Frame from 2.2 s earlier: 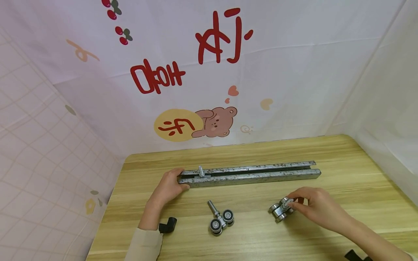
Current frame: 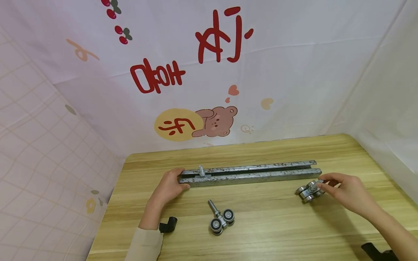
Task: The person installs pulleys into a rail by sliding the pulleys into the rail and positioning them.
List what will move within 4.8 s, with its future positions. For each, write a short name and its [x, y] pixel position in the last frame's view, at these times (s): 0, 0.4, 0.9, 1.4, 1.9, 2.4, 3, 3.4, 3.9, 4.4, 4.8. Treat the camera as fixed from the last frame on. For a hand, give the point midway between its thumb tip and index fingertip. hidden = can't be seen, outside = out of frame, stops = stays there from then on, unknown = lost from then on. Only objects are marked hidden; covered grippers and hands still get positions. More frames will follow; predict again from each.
metal four-wheel pulley with bolt: [310, 191] [315, 189] [319, 187] [323, 185] [327, 182] [331, 181] [337, 178] [339, 176] [339, 173] [337, 170] [335, 169]
right hand: [321, 184] [326, 181] [330, 178] [335, 176] [339, 173] [343, 171] [350, 167] [352, 165] [351, 163] [347, 160] [343, 158]

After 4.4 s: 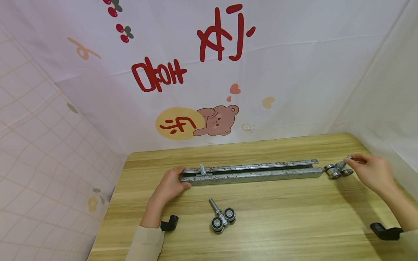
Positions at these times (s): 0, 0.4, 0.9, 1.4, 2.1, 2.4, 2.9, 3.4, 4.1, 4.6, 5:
metal four-wheel pulley with bolt: [339, 170] [337, 168] [333, 167] [332, 167] [329, 166] [327, 166] [324, 165] [320, 165] [315, 165] [309, 165] [306, 165]
right hand: [349, 159] [345, 158] [341, 157] [340, 157] [337, 157] [335, 157] [331, 157] [327, 158] [321, 158] [315, 159] [311, 159]

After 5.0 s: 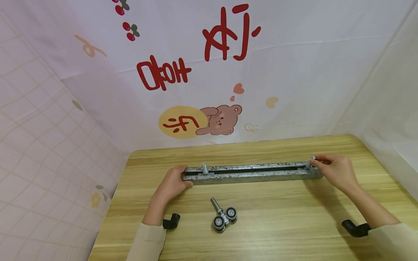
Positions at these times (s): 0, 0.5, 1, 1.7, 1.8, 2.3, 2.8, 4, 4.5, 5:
metal four-wheel pulley with bolt: [308, 166] [303, 167] [299, 167] [293, 167] [292, 167] [288, 167] [285, 167] [274, 168] [269, 168] [264, 169]
right hand: [314, 160] [308, 160] [303, 161] [297, 161] [297, 161] [294, 162] [289, 162] [277, 163] [272, 163] [267, 164]

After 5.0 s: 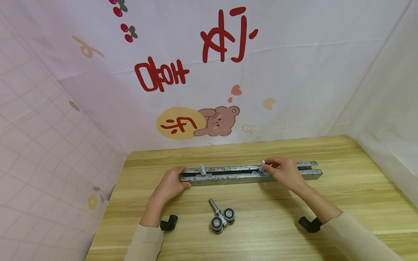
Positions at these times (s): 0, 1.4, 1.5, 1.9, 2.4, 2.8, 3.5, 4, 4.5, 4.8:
metal four-wheel pulley with bolt: [262, 170] [251, 170] [250, 170] [247, 170] stops
right hand: [264, 165] [252, 166] [252, 166] [249, 166] [247, 166] [247, 163] [230, 176] [216, 191] [207, 201] [209, 207]

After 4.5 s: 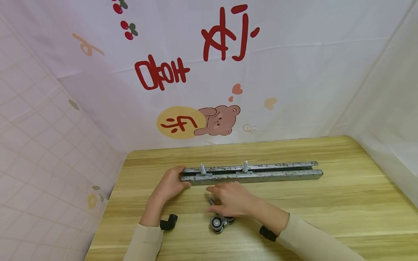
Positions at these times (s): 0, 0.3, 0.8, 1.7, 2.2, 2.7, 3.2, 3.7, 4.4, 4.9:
metal four-wheel pulley with bolt: [222, 219] [222, 219] [221, 219] [225, 224] [227, 228] [229, 231] [232, 233] [236, 229] [243, 222] [248, 218]
right hand: [207, 201] [209, 207] [212, 209] [211, 206] [217, 211] [224, 221] [234, 228] [240, 227] [248, 220] [254, 214]

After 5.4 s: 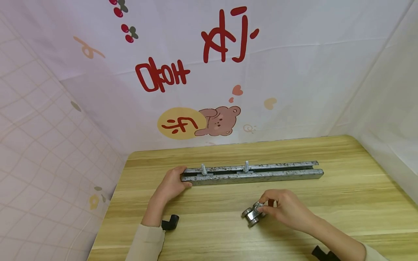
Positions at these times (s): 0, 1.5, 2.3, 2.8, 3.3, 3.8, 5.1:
metal four-wheel pulley with bolt: [254, 214] [270, 205] [280, 200] [286, 197] [293, 194] [299, 192] [306, 188]
right hand: [259, 211] [276, 202] [287, 197] [295, 192] [303, 187] [308, 184] [317, 179]

